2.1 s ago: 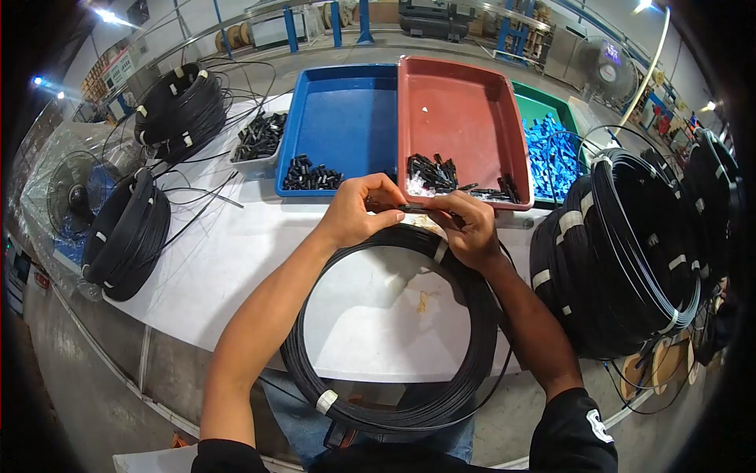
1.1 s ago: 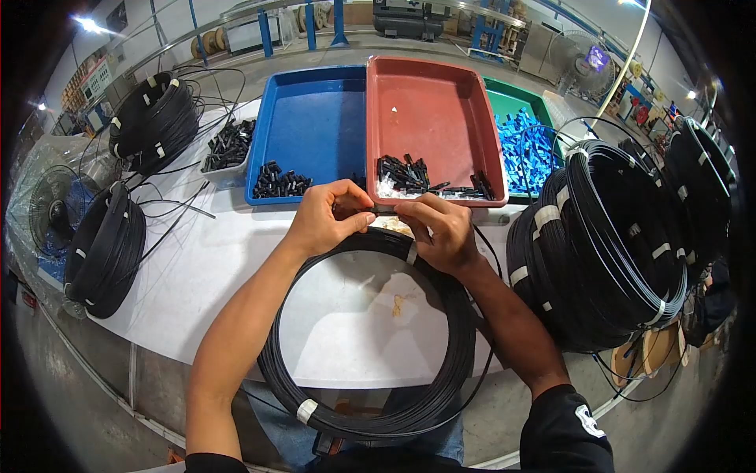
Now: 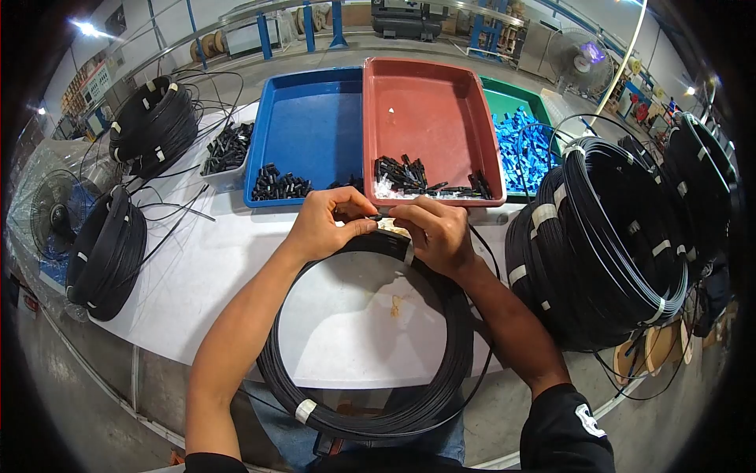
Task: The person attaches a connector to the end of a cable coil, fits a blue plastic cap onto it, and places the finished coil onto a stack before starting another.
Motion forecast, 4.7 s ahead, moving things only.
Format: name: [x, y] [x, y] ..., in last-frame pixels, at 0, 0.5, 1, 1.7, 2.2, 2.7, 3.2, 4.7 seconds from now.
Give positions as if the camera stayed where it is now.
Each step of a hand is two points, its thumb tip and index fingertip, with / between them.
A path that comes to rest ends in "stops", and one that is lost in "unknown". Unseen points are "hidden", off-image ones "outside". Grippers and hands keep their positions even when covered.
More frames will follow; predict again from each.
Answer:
long black connector body: hidden hidden hidden hidden [447, 185] [413, 145] [404, 173] [409, 196]
left hand: [372, 226]/[372, 215] [371, 223]/[377, 208] [346, 181]/[349, 171] [410, 188]/[419, 176] [441, 188]/[453, 177] [409, 147]/[416, 141] [390, 176]/[390, 163] [406, 185]/[396, 170]
right hand: [400, 220]/[400, 212] [395, 224]/[393, 213] [410, 211]/[412, 202] [479, 165]/[483, 164] [482, 163]/[486, 163] [462, 168]/[466, 164] [430, 187]/[432, 182] [413, 207]/[417, 197]

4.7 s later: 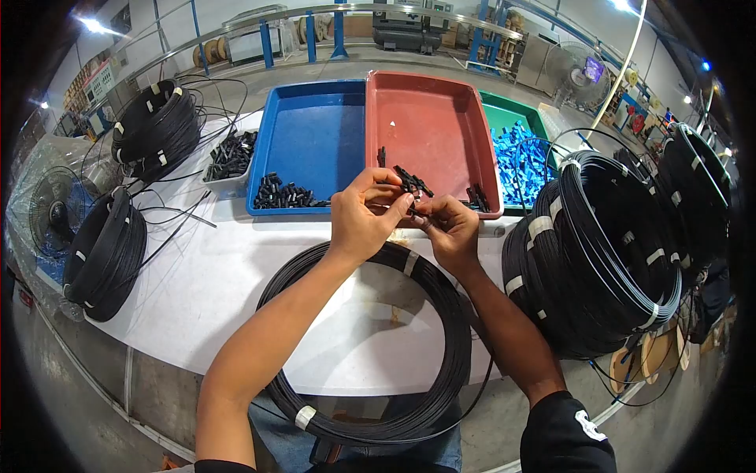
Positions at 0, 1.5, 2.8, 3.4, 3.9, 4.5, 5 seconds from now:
left hand: [408, 197]/[398, 182] [389, 211]/[396, 199] [399, 222]/[408, 212] [388, 209]/[396, 204] [386, 214]/[397, 210] [395, 219]/[401, 213] [390, 215]/[404, 213]
right hand: [414, 219]/[418, 209] [418, 217]/[415, 207] [431, 217]/[426, 211] [420, 222]/[424, 207] stops

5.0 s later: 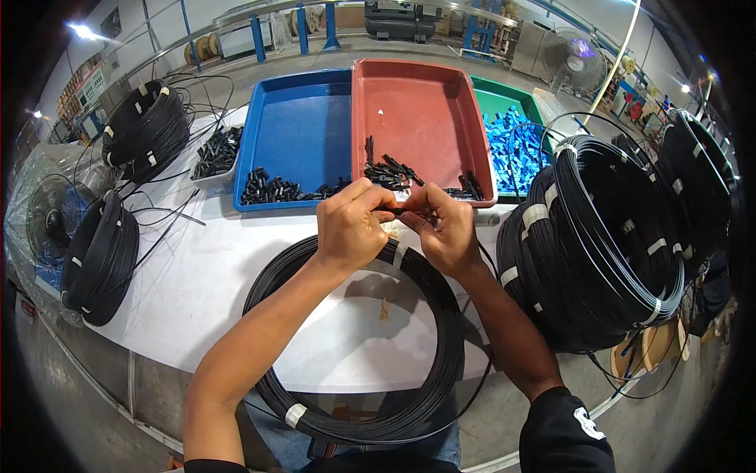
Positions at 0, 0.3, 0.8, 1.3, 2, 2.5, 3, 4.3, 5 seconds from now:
left hand: [375, 207]/[389, 204] [373, 207]/[389, 204] [374, 211]/[371, 189] [390, 220]/[391, 214] [387, 209]/[386, 199] [377, 213]/[382, 208] [382, 211]/[378, 192] [396, 217]/[388, 213] [403, 224]/[396, 234]
right hand: [404, 216]/[407, 208] [408, 214]/[409, 206] [415, 217]/[410, 208] [416, 221]/[407, 213] [414, 212]/[410, 204] [405, 216]/[400, 215] [408, 216]/[408, 207] [408, 219]/[408, 216] [411, 226]/[407, 223]

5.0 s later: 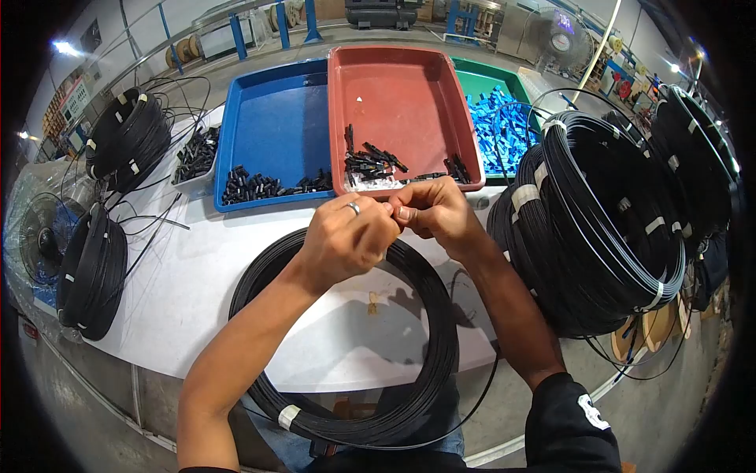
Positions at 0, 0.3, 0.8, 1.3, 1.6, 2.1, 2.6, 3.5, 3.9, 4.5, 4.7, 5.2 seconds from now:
long black connector body: [374, 204] [369, 203] [371, 203] [373, 203] [379, 202] [371, 196] [378, 203] [369, 202] [362, 211] [370, 210] [368, 217] [365, 218]
left hand: [383, 213]/[376, 225] [353, 197]/[342, 189] [380, 209]/[379, 222] [368, 197]/[346, 184] [364, 200]/[358, 206] [365, 194]/[348, 191] [359, 198]/[353, 205] [370, 214]/[366, 175] [376, 219]/[358, 182] [358, 210]/[362, 216] [355, 228]/[344, 244] [350, 220]/[334, 240]
right hand: [392, 215]/[388, 212] [387, 208]/[387, 192] [394, 202]/[391, 204] [394, 203]/[390, 191] [392, 201]/[386, 194] [384, 211]/[389, 193] [398, 204]/[396, 193] [394, 211]/[392, 198] [392, 208]/[392, 204] [397, 210]/[391, 210] [390, 217]/[388, 217] [386, 233]/[380, 213]

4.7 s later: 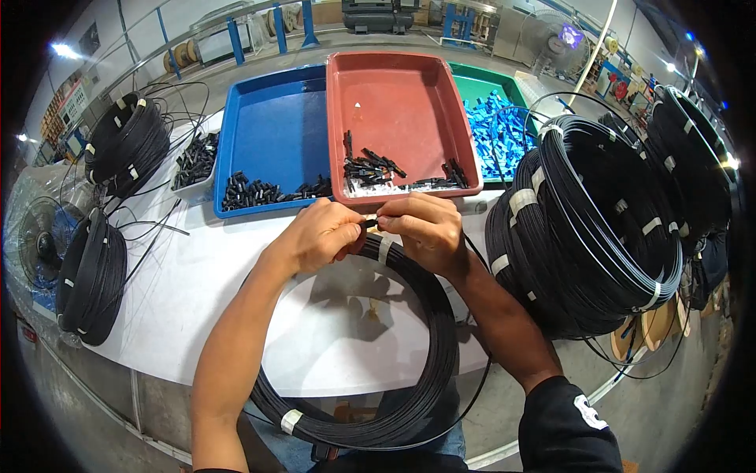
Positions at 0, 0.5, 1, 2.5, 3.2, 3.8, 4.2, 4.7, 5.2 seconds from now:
black cable coil with loose end: [348, 339] [347, 339] [344, 339] [358, 332] [360, 240] [365, 283] [368, 308] [352, 337] [345, 339]
long black connector body: [369, 222] [365, 224] [370, 224] [367, 224] hidden hidden hidden [382, 203] [379, 206]
blue plastic cap: hidden hidden hidden hidden hidden hidden [485, 64] [323, 185] [324, 199]
left hand: [355, 234]/[344, 249] [350, 226]/[335, 246] [360, 223]/[345, 249] [338, 191]/[338, 185] [347, 172]/[358, 163] [488, 111]/[485, 101] [482, 60]/[487, 56] [322, 196]/[322, 179] [322, 210]/[321, 196]
right hand: [390, 222]/[388, 222] [386, 238]/[380, 219] [391, 230]/[384, 216] [372, 229]/[366, 217] [380, 232]/[366, 211] [378, 233]/[372, 214] [369, 235]/[367, 218] [392, 211]/[390, 201] [387, 213]/[390, 201]

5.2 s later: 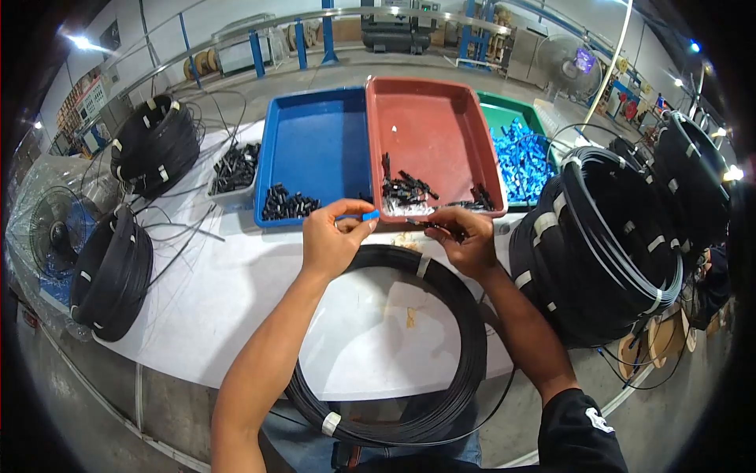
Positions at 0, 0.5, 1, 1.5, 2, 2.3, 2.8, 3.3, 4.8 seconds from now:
black cable coil with loose end: [385, 345] [380, 345] [380, 344] [385, 345] [392, 345] [400, 343] [407, 343] [391, 345] [385, 343]
long black connector body: [422, 225] [406, 236] [403, 236] [407, 238] [457, 189] [459, 186] [462, 189] [408, 230] [397, 243]
blue plastic cap: [370, 215] [383, 224] [387, 230] [385, 232] [374, 216] hidden hidden hidden hidden
left hand: [368, 225]/[367, 213] [386, 224]/[387, 216] [390, 227]/[391, 226] [388, 229]/[388, 226] [372, 220]/[375, 212] [416, 200]/[420, 202] [429, 207]/[428, 201] [389, 237]/[386, 229] [382, 246]/[384, 238]
right hand: [428, 231]/[432, 221] [419, 240]/[418, 231] [424, 242]/[416, 231] [430, 245]/[418, 236] [460, 200]/[470, 194] [462, 197]/[474, 189] [464, 195]/[476, 189] [429, 236]/[424, 228] [426, 246]/[412, 236]

